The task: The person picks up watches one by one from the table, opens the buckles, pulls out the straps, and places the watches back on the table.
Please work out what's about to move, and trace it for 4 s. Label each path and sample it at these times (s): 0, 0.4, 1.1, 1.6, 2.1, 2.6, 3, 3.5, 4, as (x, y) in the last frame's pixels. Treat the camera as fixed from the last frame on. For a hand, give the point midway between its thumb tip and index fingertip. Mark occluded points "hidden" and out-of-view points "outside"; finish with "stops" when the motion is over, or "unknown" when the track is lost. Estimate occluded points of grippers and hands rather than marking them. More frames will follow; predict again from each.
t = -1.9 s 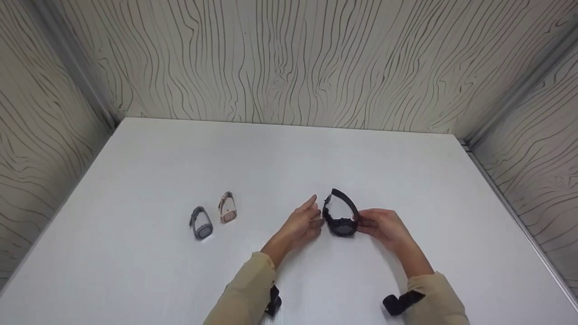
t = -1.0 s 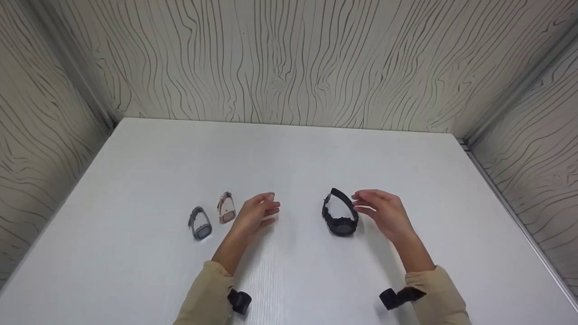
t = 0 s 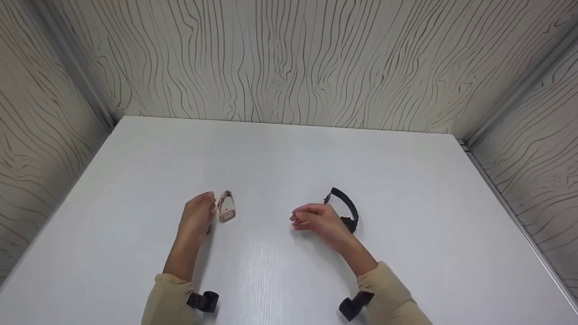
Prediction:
pink wristwatch: (227, 212) (227, 212) (227, 212) (227, 212) (234, 212) (244, 206) (250, 206) (256, 207) (267, 210)
left hand: (220, 202) (216, 205) (215, 207) (216, 207) (225, 209) (239, 206) (250, 209) (255, 211) (263, 210)
right hand: (301, 223) (280, 231) (254, 224) (250, 224) (255, 223) (267, 216) (273, 214) (279, 213) (289, 209)

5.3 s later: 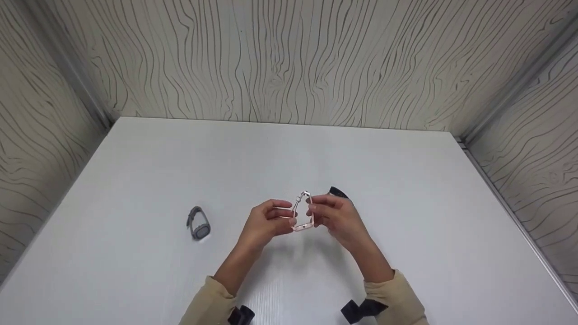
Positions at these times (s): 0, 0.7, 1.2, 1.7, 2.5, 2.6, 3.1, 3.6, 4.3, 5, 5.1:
pink wristwatch: (303, 222) (305, 226) (304, 223) (303, 215) (308, 211) (308, 212) (307, 213) (306, 216) stops
left hand: (302, 220) (306, 217) (308, 214) (309, 212) (316, 214) (317, 214) (317, 217) (315, 224) stops
right hand: (315, 212) (317, 217) (317, 216) (317, 211) (319, 213) (320, 213) (320, 217) (320, 224) stops

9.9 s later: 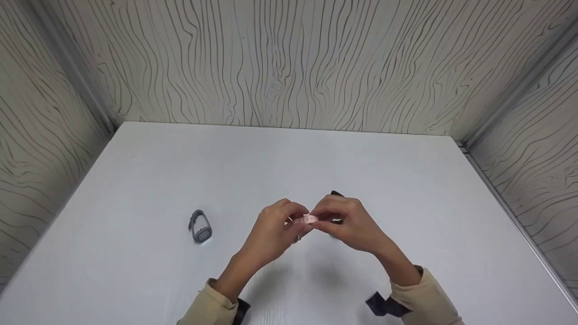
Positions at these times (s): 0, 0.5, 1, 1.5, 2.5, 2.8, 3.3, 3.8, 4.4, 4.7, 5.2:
right hand: (316, 231) (318, 224) (315, 230) (316, 226) (317, 229) (321, 223) (327, 221) stops

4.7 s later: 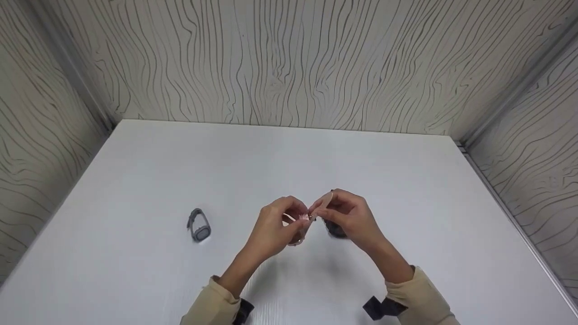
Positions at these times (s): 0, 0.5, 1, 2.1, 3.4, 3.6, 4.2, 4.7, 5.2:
pink wristwatch: (305, 223) (308, 220) (308, 221) (306, 225) (306, 228) (305, 225) (301, 226) (293, 228) (290, 230)
left hand: (315, 225) (317, 225) (315, 228) (311, 231) (309, 220) (305, 215) (294, 212) (286, 215) (282, 216)
right hand: (325, 219) (325, 218) (326, 219) (329, 213) (320, 225) (320, 223) (316, 216) (309, 221) (306, 223)

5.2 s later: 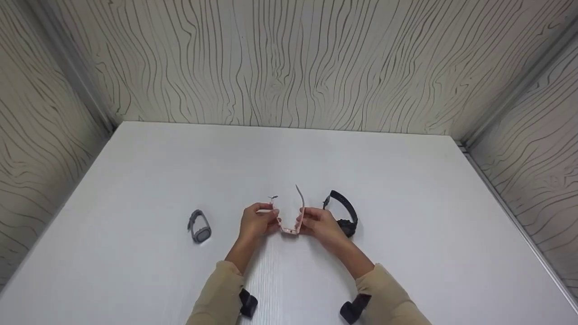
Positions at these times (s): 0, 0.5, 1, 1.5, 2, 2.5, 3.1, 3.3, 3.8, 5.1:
left hand: (283, 217) (281, 218) (282, 221) (279, 220) (270, 210) (245, 212) (191, 222) (189, 228) (191, 234) (198, 239)
right hand: (307, 224) (306, 223) (308, 224) (309, 222) (309, 214) (292, 219) (263, 241) (257, 245) (238, 248) (225, 246)

